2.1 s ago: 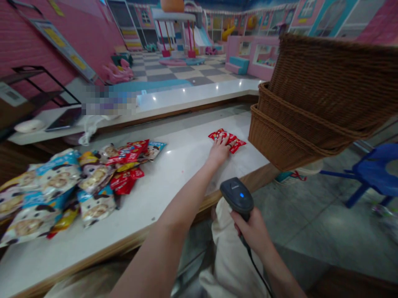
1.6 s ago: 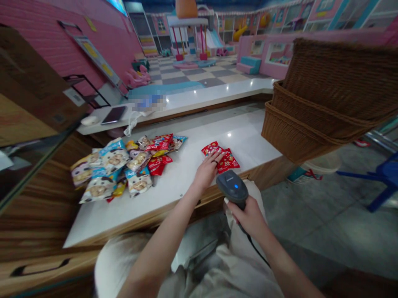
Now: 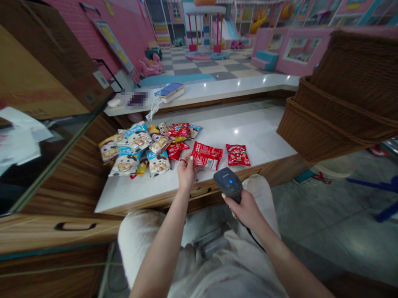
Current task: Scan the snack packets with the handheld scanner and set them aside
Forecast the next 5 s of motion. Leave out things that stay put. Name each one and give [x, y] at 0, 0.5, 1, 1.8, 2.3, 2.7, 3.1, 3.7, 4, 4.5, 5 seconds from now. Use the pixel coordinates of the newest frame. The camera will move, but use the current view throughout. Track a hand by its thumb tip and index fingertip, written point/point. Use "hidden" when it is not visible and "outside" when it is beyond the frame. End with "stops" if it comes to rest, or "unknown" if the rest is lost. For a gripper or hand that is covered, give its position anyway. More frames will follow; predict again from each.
black handheld barcode scanner: [228, 184] [228, 183] [234, 182] [252, 182] [236, 181] [233, 177] [230, 177] [236, 182] [232, 186] [232, 200] [232, 196]
red snack packet: [207, 156] [207, 155] [160, 116] [166, 133] stops
red snack packet: [238, 155] [238, 155] [238, 155] [239, 154] [211, 154] [212, 155] [212, 156] [176, 134] [155, 128] [149, 136] [149, 136]
left hand: [193, 155]/[192, 154] [193, 155]/[192, 154] [152, 125]/[155, 120] [238, 164]/[241, 152] [202, 150]/[205, 153] [209, 156]/[206, 155] [210, 159]/[206, 156] [182, 142]/[177, 138] [165, 128]/[157, 124] [184, 186]/[179, 193] [170, 184]/[158, 176]
right hand: [224, 197]/[229, 203] [224, 197]/[229, 202] [228, 195]/[233, 202] [243, 194]/[246, 198] [231, 195]/[235, 201] [227, 191]/[232, 197] [225, 192]/[229, 197] [228, 197]/[235, 204] [224, 202]/[233, 209] [225, 218]/[232, 223] [223, 214]/[233, 222]

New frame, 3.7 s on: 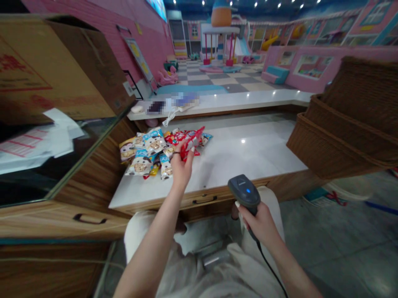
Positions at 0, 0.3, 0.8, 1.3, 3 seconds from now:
black handheld barcode scanner: [244, 192] [241, 195] [241, 209] [240, 205] [219, 192]
red snack packet: [192, 141] [173, 134] [168, 141] [168, 141] [177, 168]
left hand: [195, 148]/[191, 145] [181, 135]/[174, 131] [193, 191]/[188, 197] [184, 186]/[174, 178] [170, 174]/[171, 175]
right hand: [237, 206]/[243, 214] [232, 211]/[240, 220] [233, 226]/[240, 233] [231, 223]/[240, 232] [211, 207]/[220, 213]

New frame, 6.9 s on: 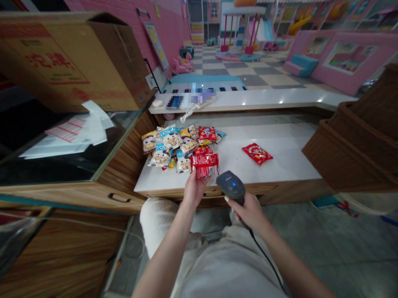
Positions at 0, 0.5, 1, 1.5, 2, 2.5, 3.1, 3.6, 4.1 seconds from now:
black handheld barcode scanner: [235, 188] [227, 189] [238, 188] [262, 186] [253, 182] [248, 183] [241, 185] [238, 184] [245, 185]
red snack packet: [205, 165] [202, 167] [214, 161] [255, 150] [261, 148] stops
red snack packet: [207, 134] [207, 134] [207, 134] [207, 134] [207, 134] [211, 131] [224, 162] [224, 163] [226, 158]
left hand: [195, 165]/[200, 165] [192, 170]/[199, 165] [208, 162]/[210, 162] [264, 162]/[259, 148] [229, 139]/[226, 126] [212, 133]/[211, 131] [210, 161]/[214, 159] [211, 161]/[217, 159] [215, 157]/[218, 156]

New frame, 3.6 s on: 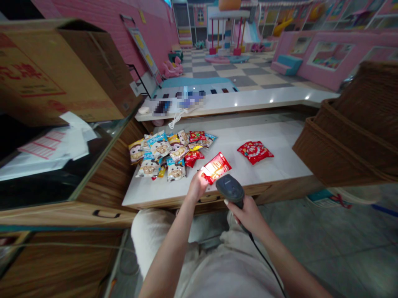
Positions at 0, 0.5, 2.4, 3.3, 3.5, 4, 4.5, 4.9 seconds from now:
black handheld barcode scanner: [230, 190] [237, 190] [245, 187] [236, 185] [236, 185] [245, 187] [260, 184] [253, 183]
red snack packet: [215, 168] [217, 163] [260, 146] stops
red snack packet: [197, 137] [197, 137] hidden [217, 164] [217, 163] [221, 157] [252, 146] [249, 148]
right hand: [225, 202]/[232, 208] [232, 203]/[238, 209] [238, 199]/[246, 208] [231, 198]/[237, 204] [231, 198]/[237, 205] [239, 199]/[245, 207] [254, 196]/[258, 204] [246, 195]/[252, 202]

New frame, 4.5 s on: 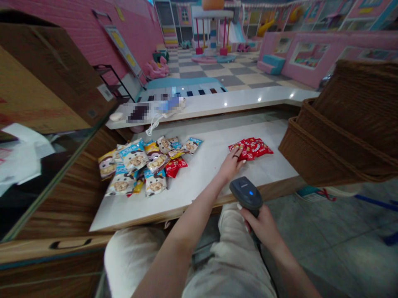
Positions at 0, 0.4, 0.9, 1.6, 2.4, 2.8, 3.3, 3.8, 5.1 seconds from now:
black handheld barcode scanner: [246, 194] [239, 193] [238, 195] [224, 199] [219, 197] [225, 198] [245, 195] [254, 192] [233, 195]
blue snack packet: [193, 145] [197, 141] [203, 138] [197, 174] [196, 174] [195, 173] [226, 153] [239, 144] [239, 147]
left hand: [244, 161]/[244, 149] [198, 147]/[196, 138] [204, 143]/[204, 143] [205, 176]/[199, 172] [200, 179]/[197, 174] [201, 178]/[196, 175] [236, 164]/[226, 151] [247, 156]/[239, 145] unknown
right hand: [240, 209]/[245, 217] [231, 208]/[239, 214] [232, 210]/[239, 216] [218, 215]/[226, 222] [213, 212]/[221, 218] [218, 212]/[226, 220] [237, 209]/[243, 219] [244, 202]/[252, 216] [223, 209]/[232, 218]

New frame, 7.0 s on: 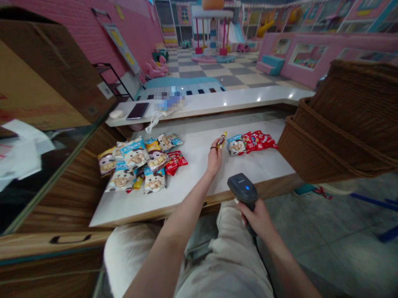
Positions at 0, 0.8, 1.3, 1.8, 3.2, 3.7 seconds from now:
black handheld barcode scanner: hidden [249, 187] [232, 193] [231, 195] [218, 194] [230, 195]
yellow snack packet: [221, 142] [232, 139] [231, 143] stops
red snack packet: [176, 161] [176, 161] [181, 164] [179, 157] [191, 179] [202, 172]
left hand: [221, 147]/[221, 139] [237, 154]/[235, 140] [182, 166]/[184, 154] [184, 157]/[186, 152] [189, 168]/[193, 172] [197, 165]/[200, 169]

